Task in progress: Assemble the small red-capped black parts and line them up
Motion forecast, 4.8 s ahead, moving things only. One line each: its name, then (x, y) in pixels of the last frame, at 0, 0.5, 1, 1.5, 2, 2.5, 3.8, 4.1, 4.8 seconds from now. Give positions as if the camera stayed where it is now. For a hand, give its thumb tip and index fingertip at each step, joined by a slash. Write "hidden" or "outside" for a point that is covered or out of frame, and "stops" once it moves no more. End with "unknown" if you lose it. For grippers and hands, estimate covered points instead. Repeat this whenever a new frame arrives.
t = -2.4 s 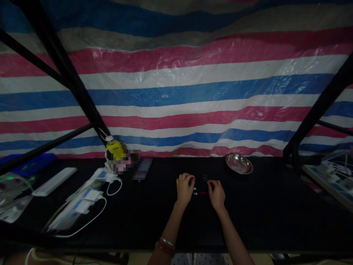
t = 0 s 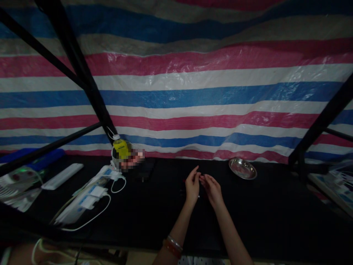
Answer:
small black pen cap: (200, 176) (202, 174) (202, 177) (204, 178) (205, 177) (204, 177) (222, 186) (216, 188) (206, 185)
left hand: (199, 174)/(198, 167) (203, 176)/(202, 173) (202, 179)/(202, 176) (203, 181)/(204, 179) (203, 181)/(205, 179) (203, 182)/(204, 180) (160, 170)/(154, 164) (180, 181)/(180, 179) (180, 188)/(181, 186)

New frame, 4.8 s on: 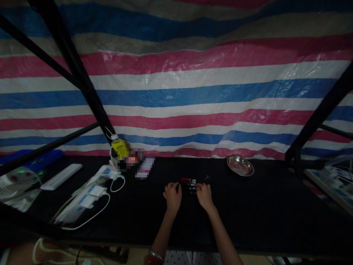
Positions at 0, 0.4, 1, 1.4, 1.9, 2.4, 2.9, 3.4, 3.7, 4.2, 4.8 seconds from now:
black pen with white label: (188, 185) (188, 182) (188, 182) (190, 181) (190, 180) (191, 177) (188, 178) (188, 181) (188, 183) stops
small black pen cap: (204, 182) (197, 180) (200, 177) (199, 176) hidden hidden hidden hidden hidden hidden hidden
left hand: (179, 186)/(179, 184) (180, 180)/(178, 181) (181, 183)/(179, 184) (184, 183)/(181, 184) (188, 183)/(185, 185) (186, 183)/(186, 181) (181, 177)/(181, 179) (179, 178)/(180, 179) (179, 178)/(180, 180) (179, 181)/(180, 183) (179, 182)/(180, 182)
right hand: (199, 187)/(194, 186) (201, 180)/(197, 181) (204, 178)/(199, 173) (202, 178)/(195, 174) (195, 173)/(191, 171) (195, 174)/(193, 167) (196, 176)/(196, 174) (196, 181)/(195, 180) (196, 181)/(194, 181) (195, 185)/(194, 184) (202, 181)/(199, 180)

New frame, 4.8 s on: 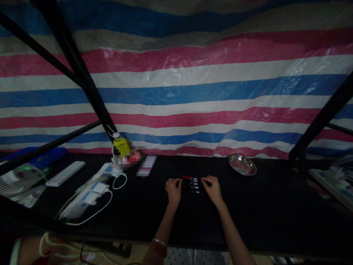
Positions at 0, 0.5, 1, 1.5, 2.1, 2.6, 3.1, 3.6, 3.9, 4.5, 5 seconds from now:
small black pen cap: hidden hidden hidden (213, 181) (214, 179) (212, 179) (210, 181) (203, 178) (201, 176) stops
left hand: (180, 180)/(181, 181) (190, 181)/(190, 179) (207, 181)/(211, 178) (207, 182)/(210, 183) (209, 185)/(213, 185) (209, 185)/(213, 185) (208, 185)/(211, 184) (188, 182)/(183, 177) (187, 182)/(183, 176) (188, 183)/(188, 177) (188, 183)/(188, 177)
right hand: (203, 180)/(201, 179) (215, 181)/(214, 180) (212, 181)/(213, 177) (215, 183)/(213, 181) (215, 181)/(215, 177) (214, 181)/(214, 177) (210, 183)/(210, 180) (204, 179)/(204, 177) (201, 177)/(201, 175) (203, 172)/(203, 168) (203, 173)/(203, 169)

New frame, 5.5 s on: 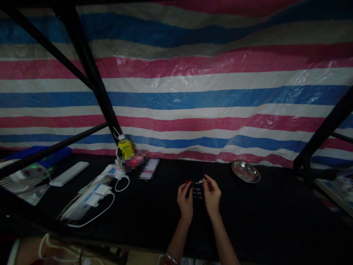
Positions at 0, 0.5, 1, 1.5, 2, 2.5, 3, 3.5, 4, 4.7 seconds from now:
small red pen cap: hidden hidden hidden hidden hidden (209, 197) (209, 196) (209, 189) stops
left hand: (191, 188)/(191, 182) (190, 188)/(192, 183) (186, 180)/(185, 175) (183, 181)/(182, 178) (182, 181)/(181, 178) (199, 187)/(200, 184) (207, 196)/(210, 195) (206, 190)/(208, 188) stops
right hand: (205, 181)/(204, 176) (200, 179)/(200, 175) (202, 184)/(203, 182) (200, 186)/(198, 185) (204, 186)/(202, 184) (213, 183)/(214, 179) (214, 181)/(213, 181) stops

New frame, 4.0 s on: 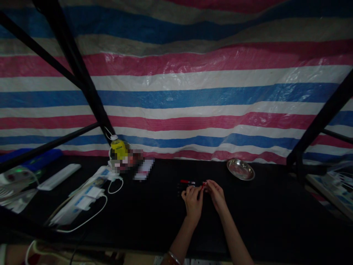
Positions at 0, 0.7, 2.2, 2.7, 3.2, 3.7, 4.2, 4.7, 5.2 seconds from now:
small red pen cap: (205, 186) (205, 187) (198, 182) (197, 179) (194, 183) (197, 181) (197, 172) (194, 175) (196, 177)
left hand: (201, 190)/(203, 188) (202, 191)/(204, 189) (183, 184)/(179, 179) (182, 185)/(182, 178) (181, 185)/(181, 180) (185, 186)/(184, 180) (189, 186)/(189, 181) (189, 186)/(189, 182) (183, 183)/(186, 188)
right hand: (208, 182)/(207, 181) (208, 182)/(207, 182) (197, 181)/(197, 179) (199, 178)/(199, 176) (195, 185)/(193, 184) (198, 181)/(197, 180) (198, 173)/(196, 169) (194, 177)/(192, 171) (197, 177)/(197, 175)

